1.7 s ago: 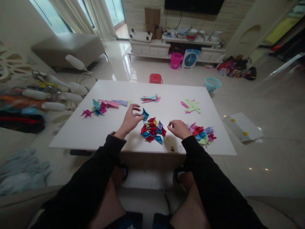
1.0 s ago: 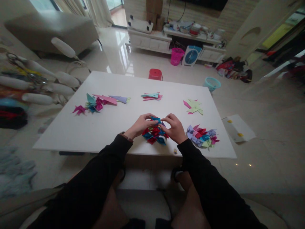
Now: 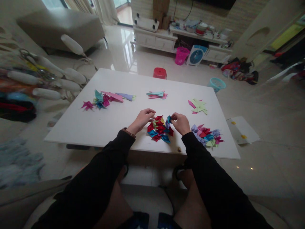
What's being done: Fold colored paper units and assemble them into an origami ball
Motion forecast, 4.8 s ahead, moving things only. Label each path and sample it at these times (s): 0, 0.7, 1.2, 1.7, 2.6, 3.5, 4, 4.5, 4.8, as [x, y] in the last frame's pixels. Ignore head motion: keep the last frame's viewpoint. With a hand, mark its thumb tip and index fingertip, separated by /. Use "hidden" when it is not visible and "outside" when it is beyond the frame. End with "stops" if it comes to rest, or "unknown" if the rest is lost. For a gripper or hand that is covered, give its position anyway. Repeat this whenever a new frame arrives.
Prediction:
light teal paper crane: [98, 96] [98, 96] [98, 96] [99, 98] [168, 124] [172, 120] [169, 120] [166, 124] [166, 125]
left hand: [155, 114]/[156, 114] [145, 112]/[147, 112] [117, 107]/[114, 105] [106, 106]/[102, 104] [166, 126]/[170, 126] [162, 113]/[160, 113] [163, 117]/[165, 115] [166, 119]/[164, 118] [168, 121]/[166, 121]
right hand: [172, 120]/[171, 119] [167, 121]/[167, 121] [170, 120]/[169, 119] [175, 121]/[174, 122] [178, 124]/[176, 122] [173, 121]/[174, 118] [169, 121]/[171, 119] stops

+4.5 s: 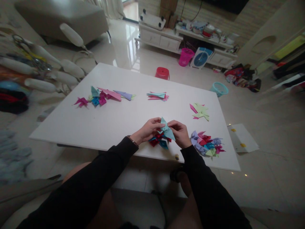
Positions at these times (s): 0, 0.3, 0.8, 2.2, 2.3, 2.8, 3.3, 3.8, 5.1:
light teal paper crane: [166, 130] [166, 132] [165, 133] [166, 120] [167, 120] [167, 123] [167, 125] [168, 127] [169, 134]
left hand: [166, 125]/[164, 123] [168, 128]/[165, 127] [168, 128]/[166, 128] [166, 123]/[163, 121] [167, 124]/[165, 123] [165, 127]/[164, 122] [166, 128]/[164, 122] [167, 129]/[165, 124] [166, 137]/[170, 128]
right hand: [168, 128]/[168, 127] [168, 130]/[168, 130] [167, 130]/[168, 129] [170, 125]/[174, 123] [172, 124]/[175, 122] [172, 125]/[173, 123] [172, 127]/[171, 127] [172, 128]/[170, 127] [176, 128]/[175, 123]

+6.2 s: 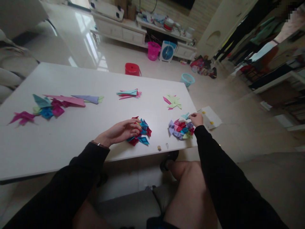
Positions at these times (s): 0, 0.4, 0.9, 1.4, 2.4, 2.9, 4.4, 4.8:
light teal paper crane: [41, 101] [41, 101] [41, 101] [41, 101] [42, 98] [142, 124] [137, 119] [137, 122]
left hand: [137, 122]/[141, 123] [132, 123]/[136, 124] [121, 126]/[125, 129] [86, 124]/[67, 130] [31, 108]/[17, 122] [127, 130]/[128, 129] [136, 124]/[137, 125] [136, 123]/[137, 124]
right hand: [189, 117]/[189, 116] [183, 119]/[183, 119] [185, 119]/[186, 118] [115, 103]/[115, 103] [35, 102]/[48, 101] [143, 125]/[147, 122] [144, 127]/[134, 123] [144, 128]/[133, 124]

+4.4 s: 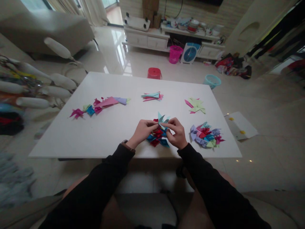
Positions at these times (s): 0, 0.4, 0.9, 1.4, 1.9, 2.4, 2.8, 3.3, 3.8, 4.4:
light teal paper crane: [162, 121] [162, 124] [160, 123] [158, 127] [157, 128] [161, 125] [162, 125] [165, 126] [209, 120] [198, 124]
left hand: [161, 126]/[161, 126] [161, 125]/[161, 126] [162, 126]/[161, 127] [164, 131]/[161, 131] [164, 130]/[160, 130] [162, 127]/[160, 128] [163, 128]/[161, 127] [161, 129]/[161, 123] [159, 126]/[159, 122] [156, 123]/[156, 121]
right hand: [168, 130]/[160, 125] [168, 131]/[158, 126] [175, 128]/[168, 122] [169, 131]/[162, 125] [168, 131]/[162, 125] [171, 127]/[169, 125] [166, 126]/[167, 127] [170, 127]/[170, 129] [211, 120]/[211, 122] [202, 124]/[202, 124]

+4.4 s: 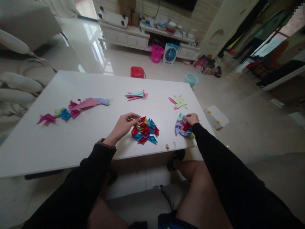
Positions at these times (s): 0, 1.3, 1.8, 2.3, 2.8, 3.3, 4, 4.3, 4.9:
pink paper airplane: [87, 104] [87, 104] [97, 102] [110, 100] [147, 124] [144, 127] stops
left hand: [141, 120]/[141, 118] [125, 117]/[128, 115] [101, 110]/[102, 107] [97, 110]/[99, 107] [140, 121]/[140, 121] [143, 119]/[144, 119] [140, 121]/[137, 120] [140, 121]/[141, 122] [139, 119]/[139, 118]
right hand: [185, 118]/[185, 118] [148, 108]/[147, 107] unknown

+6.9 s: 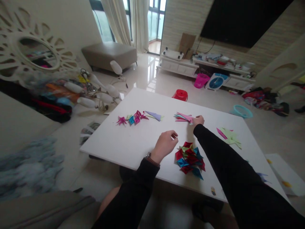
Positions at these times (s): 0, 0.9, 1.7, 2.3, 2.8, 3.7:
lavender paper airplane: [154, 116] [158, 113] [199, 151] [202, 151] [197, 149] [200, 159]
left hand: [176, 139]/[179, 138] [173, 136]/[175, 135] [202, 147]/[195, 142] [204, 147]/[199, 142] [198, 148]/[196, 146] [205, 153]/[201, 152]

